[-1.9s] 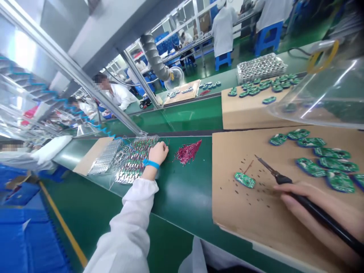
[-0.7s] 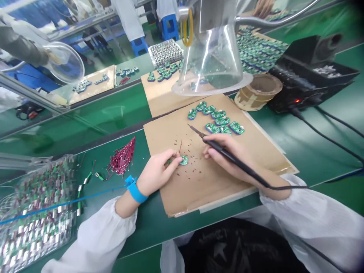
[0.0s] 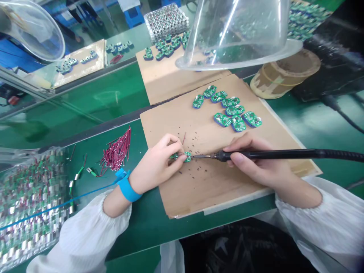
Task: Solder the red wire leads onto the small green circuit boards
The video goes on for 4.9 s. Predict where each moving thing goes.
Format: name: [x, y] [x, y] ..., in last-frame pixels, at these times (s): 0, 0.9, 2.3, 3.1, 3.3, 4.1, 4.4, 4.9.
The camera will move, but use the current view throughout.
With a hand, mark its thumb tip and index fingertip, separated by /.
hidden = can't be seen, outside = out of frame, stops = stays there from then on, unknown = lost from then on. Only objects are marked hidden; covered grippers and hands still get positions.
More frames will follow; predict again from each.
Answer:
right hand: [228, 157]/[228, 153] [227, 158]/[225, 153] [238, 146]/[235, 149] [226, 156]/[226, 154] [230, 153]/[228, 152] [233, 148]/[233, 153] [231, 150]/[232, 154] [230, 155]/[228, 155]

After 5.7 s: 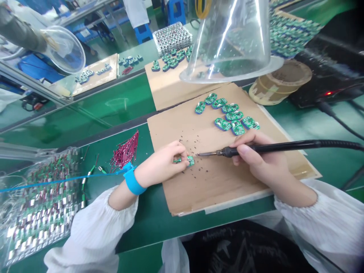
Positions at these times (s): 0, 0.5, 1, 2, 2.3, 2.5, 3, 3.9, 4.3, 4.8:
black soldering iron: [251, 149] [256, 147] [255, 146] [238, 167] [238, 166] [238, 166] [244, 167] [240, 165] stops
short red wire lead: hidden hidden [180, 157] [184, 160] stops
small silver cylinder with green leads: hidden [183, 176] [196, 170] stops
left hand: [188, 163]/[185, 166] [174, 174]/[189, 159] [178, 159]/[180, 156] [180, 162]/[181, 163] [180, 162]/[181, 163] [180, 162]/[180, 164] [180, 161]/[179, 162] [182, 164]/[180, 169] stops
right hand: [236, 146]/[235, 151] [241, 141]/[239, 145] [243, 141]/[239, 142] [220, 167]/[218, 161] [219, 166]/[217, 160] [220, 167]/[218, 161] [225, 165]/[224, 161] [222, 162]/[221, 160] [221, 164]/[220, 161] [223, 162]/[221, 160]

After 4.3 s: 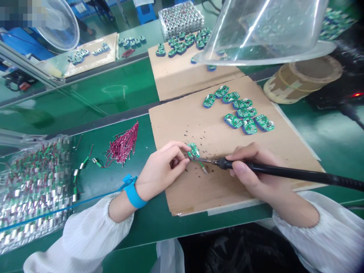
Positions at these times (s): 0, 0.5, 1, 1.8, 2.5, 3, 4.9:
black soldering iron: [253, 168] [255, 168] [254, 167] [252, 166] [253, 168] [253, 168] [303, 159]
left hand: [185, 161]/[183, 166] [185, 159]/[182, 164] [185, 159]/[182, 164] [186, 160]/[182, 164] [185, 159]/[182, 164] [185, 159]/[182, 164] [209, 97]/[211, 83]
right hand: [231, 165]/[230, 161] [234, 163]/[232, 161] [232, 164]/[231, 161] [229, 163]/[228, 159] [231, 165]/[230, 161] [230, 166]/[229, 162] [286, 151]/[279, 144]

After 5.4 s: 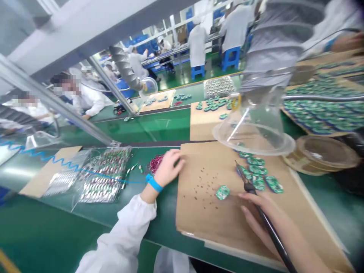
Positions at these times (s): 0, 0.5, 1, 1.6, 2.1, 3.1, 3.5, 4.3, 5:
black soldering iron: [260, 215] [219, 200] [231, 196] [253, 199] [261, 206] [258, 210] [258, 210] [258, 209] [262, 197]
small green circuit board: [222, 193] [207, 193] [211, 184] [213, 185] stops
left hand: [183, 162]/[187, 156] [162, 155]/[164, 156] [192, 179]/[198, 172] [206, 187]/[205, 188] [205, 190]/[201, 192] [204, 189]/[202, 192] [204, 188]/[201, 190] stops
right hand: [247, 207]/[242, 195] [208, 197]/[205, 187] [218, 191]/[215, 180] [238, 191]/[240, 178] [246, 198]/[245, 196] [241, 204]/[239, 199] [240, 203]/[238, 198] [240, 202]/[239, 197] [249, 192]/[245, 187]

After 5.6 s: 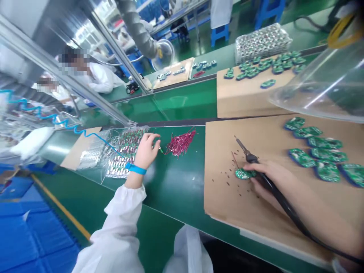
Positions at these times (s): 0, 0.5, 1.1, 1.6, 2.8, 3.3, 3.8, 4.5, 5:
black soldering iron: [302, 188] [268, 184] [290, 178] [293, 184] [305, 189] [305, 193] [301, 191] outside [359, 195]
small green circuit board: [250, 172] [244, 174] [254, 171] [259, 170] [260, 170] [259, 172] [260, 170] [250, 170] [250, 170]
short red wire lead: [244, 167] [240, 159] [243, 157] [247, 154] [249, 155] [250, 153] [250, 152] [245, 148] [244, 150]
small silver cylinder with green leads: [160, 149] [159, 145] [242, 168] hidden hidden hidden hidden [239, 167] [239, 168]
left hand: [164, 141]/[166, 137] [160, 147]/[160, 148] [243, 161]/[252, 156] [251, 176]/[267, 169] [261, 178]/[260, 183] [260, 177]/[257, 176] [261, 174]/[256, 178] [247, 169]/[247, 172] [246, 169]/[248, 171]

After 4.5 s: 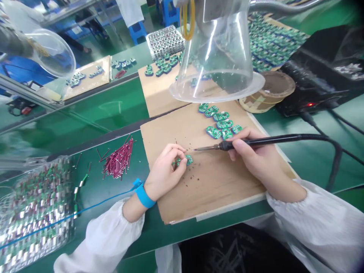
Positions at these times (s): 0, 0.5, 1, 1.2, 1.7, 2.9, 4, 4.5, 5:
black soldering iron: [247, 143] [240, 150] [240, 150] [241, 150] [241, 151] [239, 151] [246, 148] [241, 149] [241, 151]
right hand: [231, 140]/[231, 145] [222, 150]/[224, 152] [222, 152]/[224, 153] [222, 152]/[225, 152] [222, 152]/[224, 153] [221, 151]/[224, 153] [231, 144]/[230, 150] [223, 148]/[225, 153] [224, 149]/[226, 153]

